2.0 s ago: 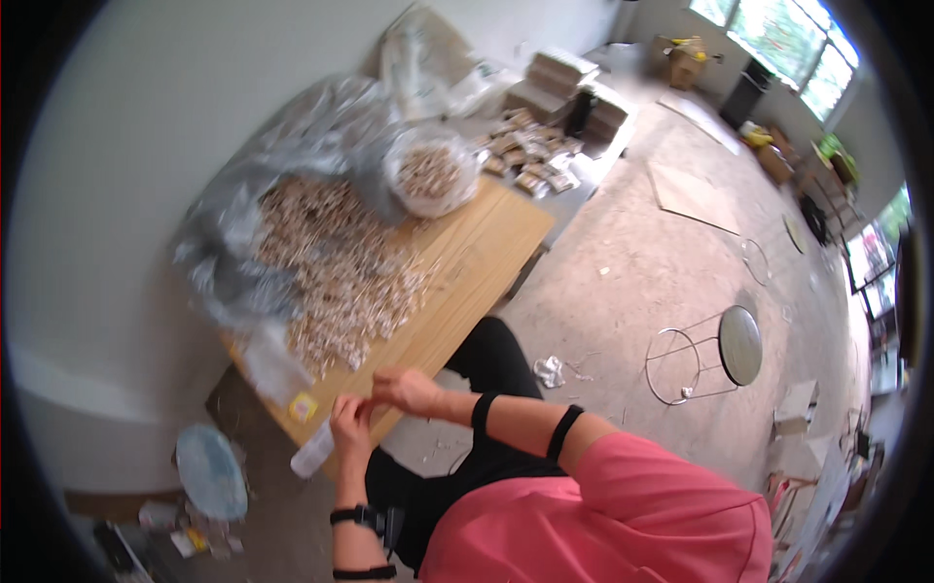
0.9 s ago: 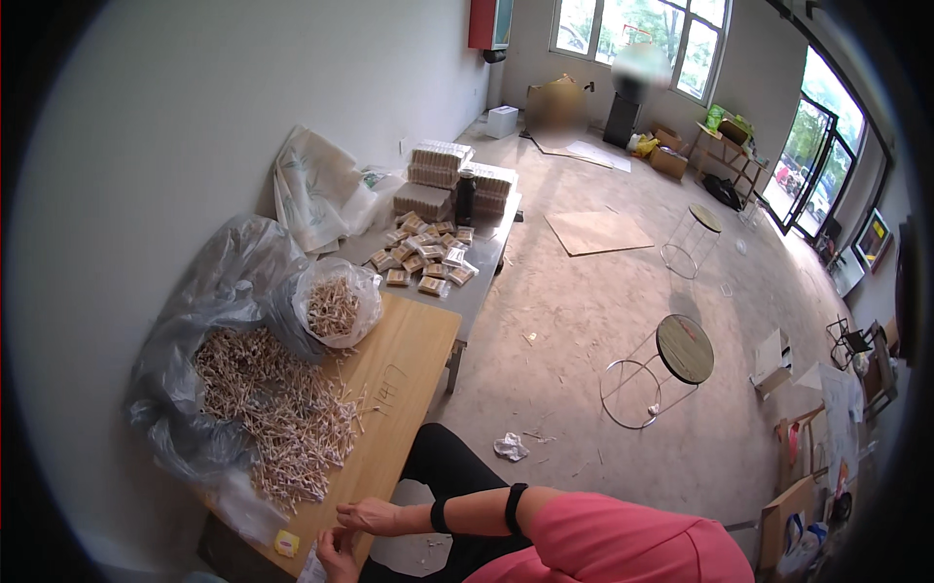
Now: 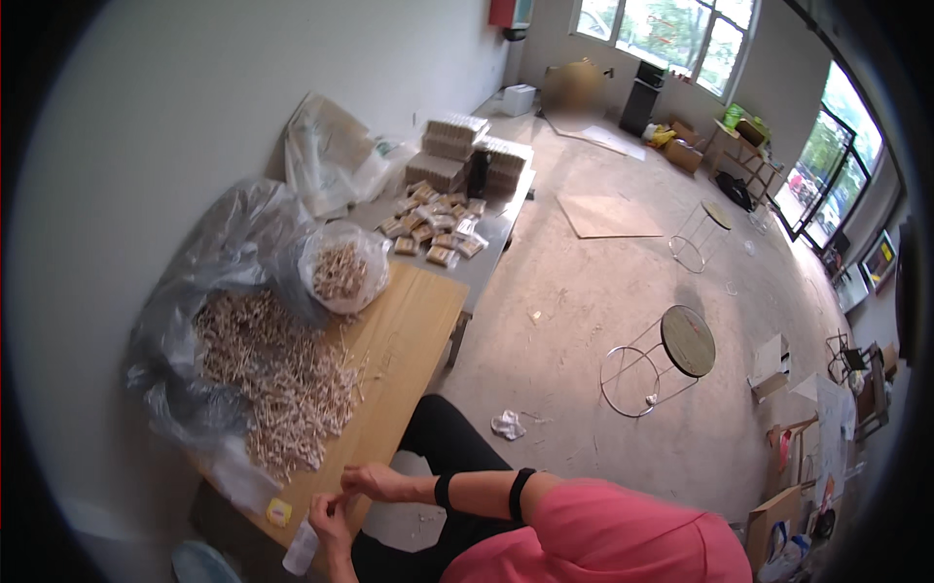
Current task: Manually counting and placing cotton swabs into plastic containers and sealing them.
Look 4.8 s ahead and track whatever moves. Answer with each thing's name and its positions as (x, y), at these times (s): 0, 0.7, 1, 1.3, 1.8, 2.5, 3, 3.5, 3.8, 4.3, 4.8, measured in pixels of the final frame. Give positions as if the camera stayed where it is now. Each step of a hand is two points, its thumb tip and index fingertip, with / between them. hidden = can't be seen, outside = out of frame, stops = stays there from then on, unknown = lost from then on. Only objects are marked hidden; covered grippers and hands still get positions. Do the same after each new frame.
small clear bag of cotton swabs: (344, 500) (345, 498) (331, 496) (331, 531) (377, 562) (341, 543) (331, 506) (343, 500) (345, 500) (342, 506) (339, 510)
left hand: (343, 499)/(338, 501) (339, 497)/(327, 491) (342, 514)/(316, 500) (339, 545)/(310, 534) (376, 564)/(352, 564) (325, 557)/(313, 543) (335, 516)/(314, 508) (336, 502)/(332, 499) (338, 498)/(334, 496) (350, 502)/(338, 495) (335, 504)/(332, 504)
right hand: (349, 493)/(351, 488) (348, 482)/(348, 479) (346, 484)/(351, 486) (359, 515)/(349, 512) (370, 538)/(357, 537) (363, 520)/(356, 514) (341, 492)/(339, 486) (353, 486)/(338, 471) (347, 488)/(349, 484) (346, 495)/(349, 490) (341, 498)/(341, 494)

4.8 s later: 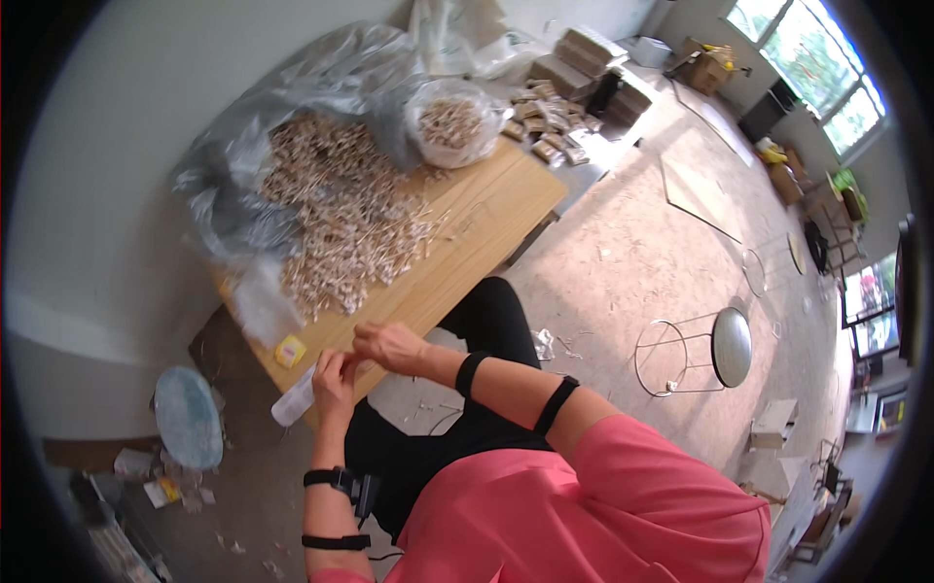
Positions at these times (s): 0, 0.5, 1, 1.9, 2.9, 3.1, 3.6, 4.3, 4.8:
small clear bag of cotton swabs: (356, 366) (360, 363) (365, 358) (360, 365) (382, 379) (385, 378) (387, 379) (392, 385) (404, 392)
left hand: (355, 359)/(351, 357) (360, 362)/(358, 361) (367, 358)/(364, 356) (347, 370)/(345, 367) (370, 381)/(366, 381) (375, 381)/(371, 381) (387, 383)/(382, 379) (384, 385)/(379, 381) (392, 388)/(388, 388)
right hand: (364, 354)/(366, 349) (378, 358)/(374, 351) (381, 351)/(381, 348) (389, 352)/(391, 349) (405, 363)/(402, 357) (409, 369)/(405, 360) (402, 375)/(402, 365) (409, 377)/(412, 367) (413, 380)/(416, 374)

